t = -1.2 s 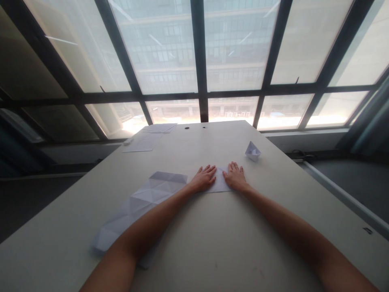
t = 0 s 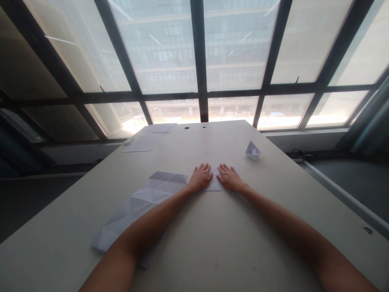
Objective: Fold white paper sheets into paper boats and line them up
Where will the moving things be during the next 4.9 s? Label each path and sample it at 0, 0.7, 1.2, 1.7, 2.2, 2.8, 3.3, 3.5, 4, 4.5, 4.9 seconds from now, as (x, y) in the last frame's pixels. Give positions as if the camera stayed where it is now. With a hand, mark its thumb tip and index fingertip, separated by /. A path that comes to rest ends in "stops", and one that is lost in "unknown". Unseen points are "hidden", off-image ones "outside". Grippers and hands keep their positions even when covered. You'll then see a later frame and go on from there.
left hand: (212, 174)/(212, 166) (214, 175)/(214, 168) (206, 172)/(210, 165) (215, 175)/(218, 172) (217, 180)/(223, 175) (215, 178)/(220, 171) (217, 182)/(224, 175) (219, 184)/(224, 173) (220, 184)/(221, 170) (219, 185)/(220, 170) (214, 174)/(216, 172)

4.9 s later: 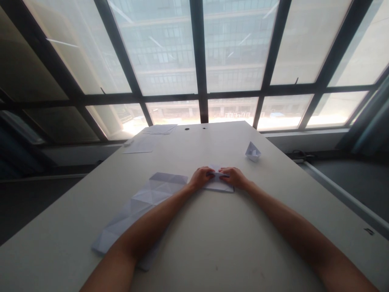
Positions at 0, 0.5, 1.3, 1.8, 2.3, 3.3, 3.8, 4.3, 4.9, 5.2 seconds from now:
left hand: (214, 175)/(216, 173) (211, 166)/(210, 166) (217, 181)/(222, 172) (219, 180)/(219, 169) (218, 180)/(216, 169) (218, 179)/(219, 169) (217, 179)/(219, 170) (217, 178)/(211, 167) (217, 179)/(218, 169) unknown
right hand: (221, 178)/(218, 177) (225, 165)/(224, 167) (226, 172)/(223, 167) (217, 177)/(217, 168) (221, 174)/(223, 165) (218, 177)/(217, 168) (224, 173)/(225, 165) (227, 172)/(227, 164) (219, 178)/(215, 169) (216, 179)/(218, 167)

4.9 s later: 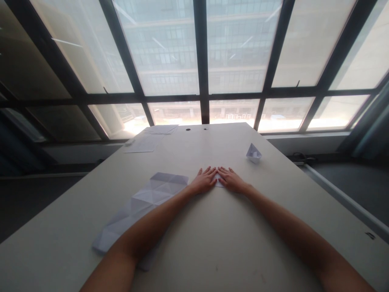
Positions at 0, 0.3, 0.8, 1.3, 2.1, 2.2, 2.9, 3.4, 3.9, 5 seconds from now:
right hand: (219, 179)/(216, 170) (217, 180)/(218, 168) (227, 172)/(226, 166) (227, 173)/(221, 168) (219, 178)/(218, 169) (220, 178)/(219, 168) (223, 175)/(224, 166) (223, 175)/(224, 167) (223, 175)/(224, 167) (219, 179)/(216, 169)

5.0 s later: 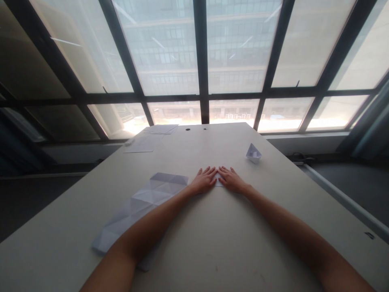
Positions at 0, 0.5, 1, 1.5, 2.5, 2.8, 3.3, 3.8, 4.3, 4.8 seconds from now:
small folded white paper sheet: (218, 179) (219, 179) (220, 179) (219, 179) (215, 179) (215, 178) (214, 179) (217, 178) (221, 175) (225, 174)
left hand: (217, 179)/(219, 170) (217, 180)/(218, 170) (217, 179)/(218, 170) (216, 178)/(210, 168) (212, 167)/(213, 168) (210, 166)/(213, 169) (208, 164)/(209, 163) (214, 173)/(215, 176) (216, 177)/(218, 179) (213, 175)/(213, 175)
right hand: (219, 179)/(216, 169) (219, 178)/(221, 168) (225, 173)/(230, 165) (226, 173)/(229, 163) (218, 181)/(214, 180) (217, 183)/(214, 179) (219, 178)/(217, 180) (220, 175)/(222, 181) (225, 169)/(227, 174) (234, 162)/(234, 165)

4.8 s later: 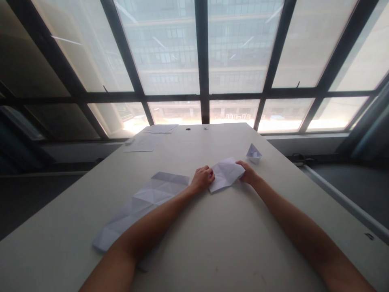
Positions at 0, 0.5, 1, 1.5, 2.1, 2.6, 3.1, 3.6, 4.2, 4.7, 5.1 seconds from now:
small folded white paper sheet: (225, 174) (224, 173) (221, 174) (219, 177) (219, 177) (218, 178) (221, 180) stops
left hand: (213, 175)/(214, 175) (212, 175)/(215, 169) (218, 182)/(221, 173) (221, 184)/(223, 171) (217, 179)/(214, 168) (218, 180)/(216, 169) (218, 182)/(221, 173) (217, 181)/(221, 173) (218, 181)/(220, 172) (218, 181)/(219, 171) (216, 180)/(218, 169)

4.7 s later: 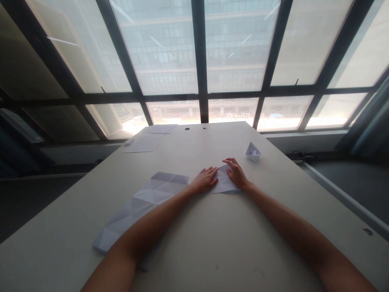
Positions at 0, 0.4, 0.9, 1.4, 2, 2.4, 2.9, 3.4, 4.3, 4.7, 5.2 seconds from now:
right hand: (229, 170)/(222, 161) (224, 173)/(219, 163) (220, 174)/(223, 179) (222, 174)/(219, 169) (221, 176)/(220, 170) (225, 172)/(223, 173) (219, 177)/(217, 169) (221, 173)/(218, 173) (221, 181)/(218, 170) (223, 175)/(221, 171) (219, 177)/(218, 168)

